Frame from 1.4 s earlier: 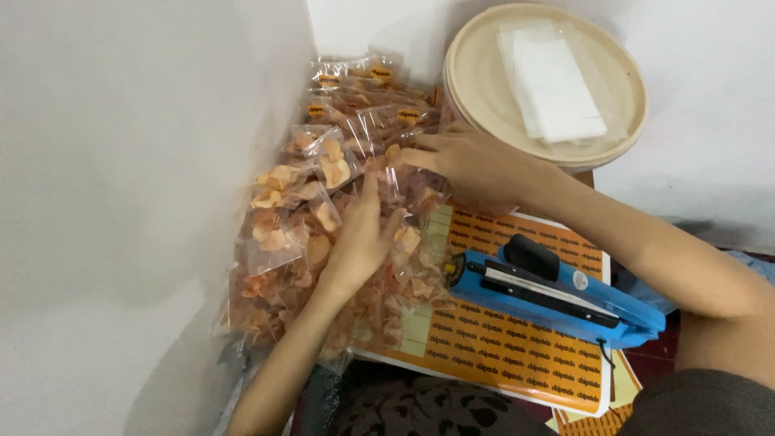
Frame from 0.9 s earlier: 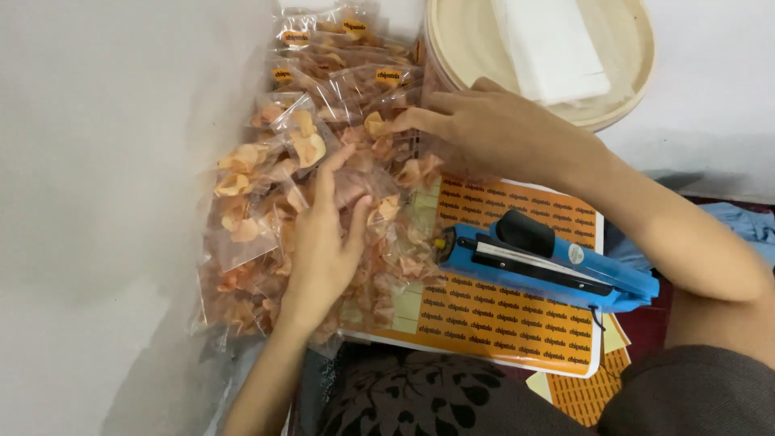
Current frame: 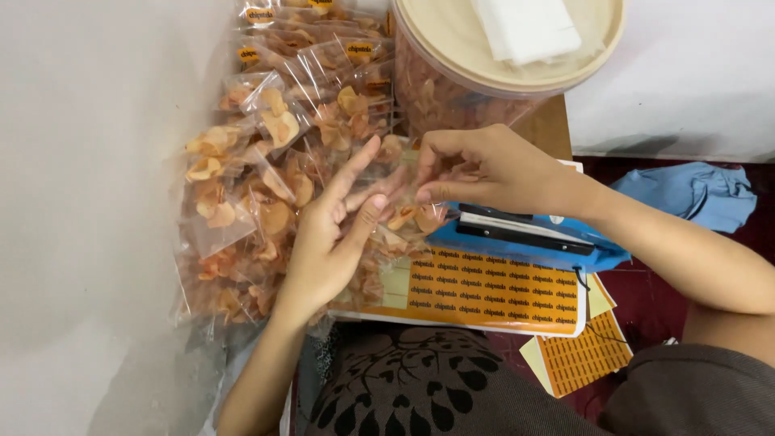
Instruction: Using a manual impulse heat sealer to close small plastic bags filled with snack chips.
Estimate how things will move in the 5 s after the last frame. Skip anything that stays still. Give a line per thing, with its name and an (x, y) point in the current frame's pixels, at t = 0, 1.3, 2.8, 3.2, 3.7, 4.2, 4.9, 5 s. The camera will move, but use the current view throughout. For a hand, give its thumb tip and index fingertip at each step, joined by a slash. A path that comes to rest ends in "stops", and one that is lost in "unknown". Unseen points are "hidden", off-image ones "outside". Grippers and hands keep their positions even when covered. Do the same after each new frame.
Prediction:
small clear bag of chips: (406, 218) (450, 324) (554, 324) (504, 312) (481, 289) (563, 308) (534, 283) (531, 281)
left hand: (378, 195)/(377, 134) (444, 273)/(461, 255) (525, 286)/(532, 308) (484, 275)/(497, 285) (484, 267)/(498, 255) (563, 285)/(564, 219) (541, 272)/(533, 268) (536, 271)/(530, 273)
right hand: (410, 201)/(416, 182) (470, 279)/(463, 256) (575, 282)/(567, 302) (534, 267)/(520, 287) (545, 259)/(495, 262) (577, 269)/(598, 251) (558, 263)/(583, 254) (550, 268)/(556, 266)

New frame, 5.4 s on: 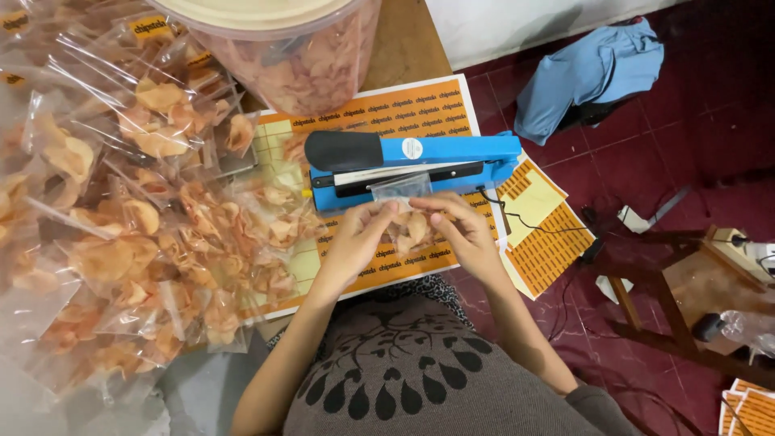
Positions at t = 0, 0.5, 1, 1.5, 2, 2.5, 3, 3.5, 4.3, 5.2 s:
small clear bag of chips: (408, 219) (417, 198) (412, 197) (414, 198) (410, 198) stops
left hand: (395, 202)/(412, 216) (405, 195)/(415, 185) (332, 179)/(340, 149) (344, 163)/(349, 152) (340, 165)/(346, 158) (335, 171)/(339, 164) (329, 170)/(315, 157) (338, 177)/(336, 182) (337, 174)/(334, 180) (329, 167)/(330, 173)
right hand: (432, 213)/(413, 200) (427, 206)/(417, 181) (425, 198)/(417, 181) (427, 200)/(423, 181) (423, 199)/(418, 177) (431, 174)/(422, 164) (310, 139)/(281, 137) (305, 141)/(280, 148) (312, 140)/(280, 147) (311, 134)/(281, 141)

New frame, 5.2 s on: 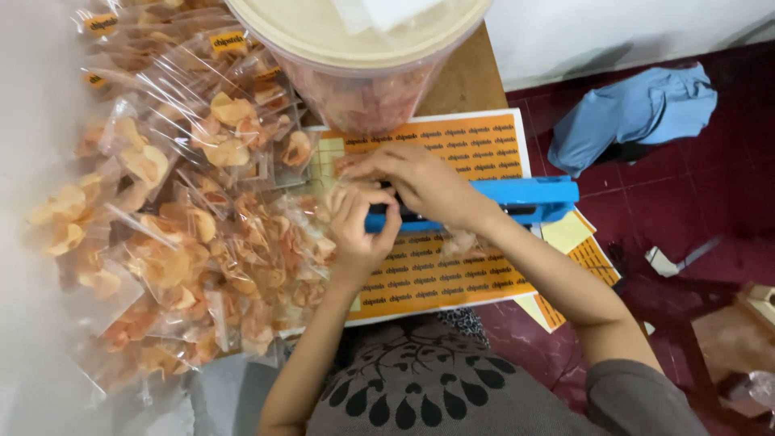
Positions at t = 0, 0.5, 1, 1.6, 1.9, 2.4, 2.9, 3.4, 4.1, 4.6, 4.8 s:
small clear bag of chips: (463, 242) (466, 242) (461, 236) (440, 266) (430, 252) (459, 237) stops
left hand: (392, 200)/(392, 206) (419, 257)/(431, 261) (425, 260)/(444, 248) (426, 267)/(436, 241) (415, 258)/(421, 260) (438, 272)/(419, 258) (422, 203)/(434, 189) (403, 199)/(417, 188) (386, 205)/(400, 194) (390, 197)/(386, 176) (386, 196)/(382, 181)
right hand: (384, 170)/(353, 173) (510, 236)/(495, 254) (476, 223)/(463, 234) (445, 254)/(423, 282) (443, 259)/(421, 285) (470, 253)/(459, 267) (478, 242)/(463, 259) (476, 240)/(463, 259) (438, 205)/(439, 214) (386, 166)/(363, 158) (382, 163)/(359, 161)

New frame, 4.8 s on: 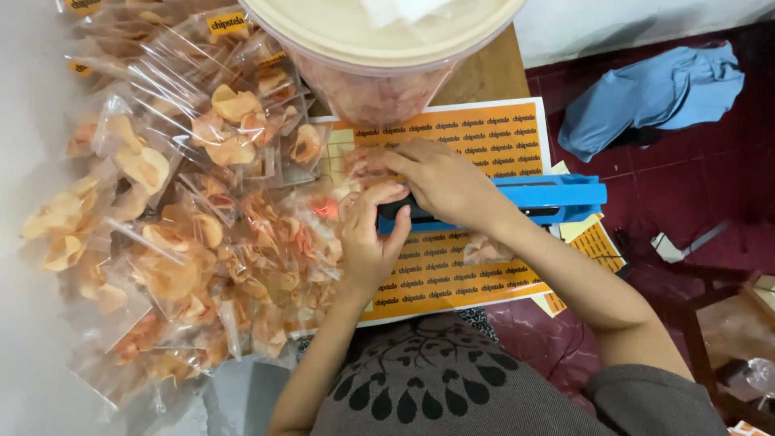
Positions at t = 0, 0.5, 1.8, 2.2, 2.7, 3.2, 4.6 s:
small clear bag of chips: (487, 247) (487, 247) (487, 247) (482, 236) (454, 268) (411, 289) (387, 305)
left hand: (406, 204)/(402, 188) (408, 204)/(406, 196) (424, 268)/(444, 278) (445, 261)/(461, 262) (425, 274)/(428, 268) (377, 281)/(375, 275) (366, 316)/(341, 273)
right hand: (401, 167)/(375, 164) (404, 168)/(377, 159) (518, 212)/(496, 198) (507, 233)/(495, 258) (471, 287)/(462, 286) (412, 307)/(404, 302) (405, 288)/(403, 303)

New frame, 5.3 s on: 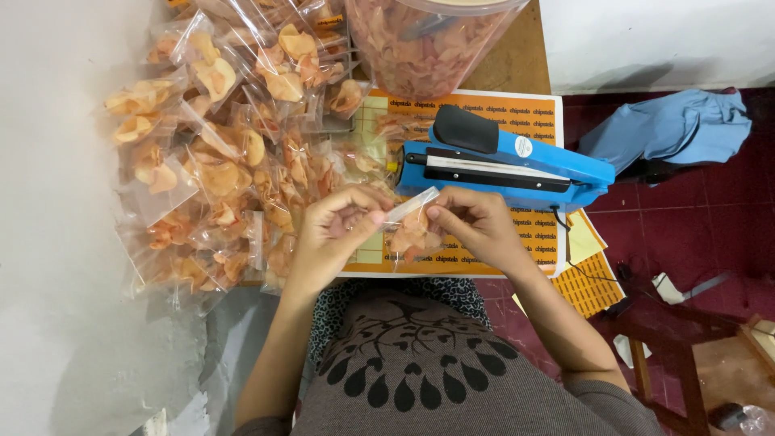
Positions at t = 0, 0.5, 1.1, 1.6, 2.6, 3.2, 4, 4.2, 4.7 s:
small clear bag of chips: (413, 228) (413, 217) (417, 214) (411, 213) (413, 215) (423, 211) (424, 215) (416, 217) (381, 218)
left hand: (385, 214)/(385, 214) (398, 226)/(383, 194) (401, 220)/(411, 197) (422, 231)/(424, 190) (430, 233)/(429, 174) (419, 231)/(403, 161) (399, 233)/(395, 175) (408, 240)/(392, 174) (348, 193)/(333, 147)
right hand: (427, 211)/(426, 223) (424, 204)/(423, 205) (430, 201)/(429, 203) (429, 204)/(429, 201) (429, 208)/(427, 209) (442, 199)/(439, 201) (447, 198)/(444, 210) (435, 200)/(432, 211) (404, 203)/(401, 215)

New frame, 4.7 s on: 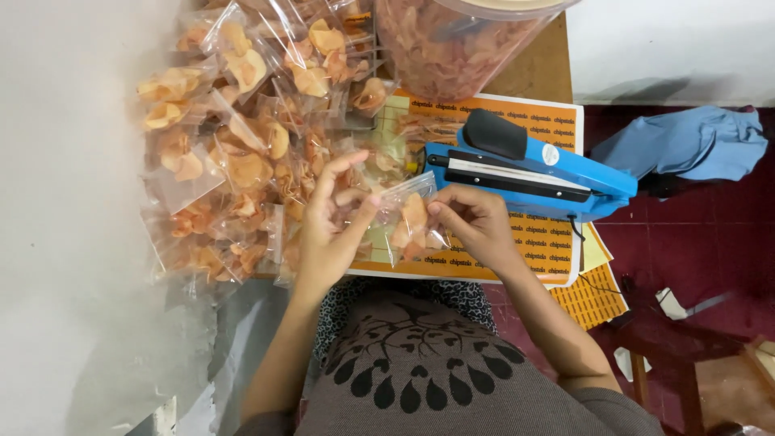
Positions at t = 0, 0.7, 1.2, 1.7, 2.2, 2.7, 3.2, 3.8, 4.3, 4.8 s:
small clear bag of chips: (408, 219) (372, 178) (371, 139) (371, 139) (371, 139) hidden hidden hidden hidden hidden
small clear bag of chips: (430, 128) (430, 128) (430, 128) (430, 128) (430, 128) (430, 128) (460, 109) (465, 96) (573, 109) (518, 341)
left hand: (377, 193)/(365, 146) (372, 191)/(333, 140) (366, 173)/(358, 135) (309, 166)/(356, 138) (266, 135)/(320, 97) (405, 130)/(409, 111) (414, 135)/(408, 145) (420, 115)/(416, 123) (561, 143)/(579, 61) (536, 302)/(531, 289)
right hand: (427, 206)/(424, 217) (389, 193)/(382, 194) (396, 187)/(396, 149) (313, 254)/(278, 223) (398, 245)/(378, 222) (544, 93)/(531, 75) (485, 115)/(463, 94) (515, 93)/(500, 91) (629, 87)/(588, 102) (543, 304)/(544, 255)

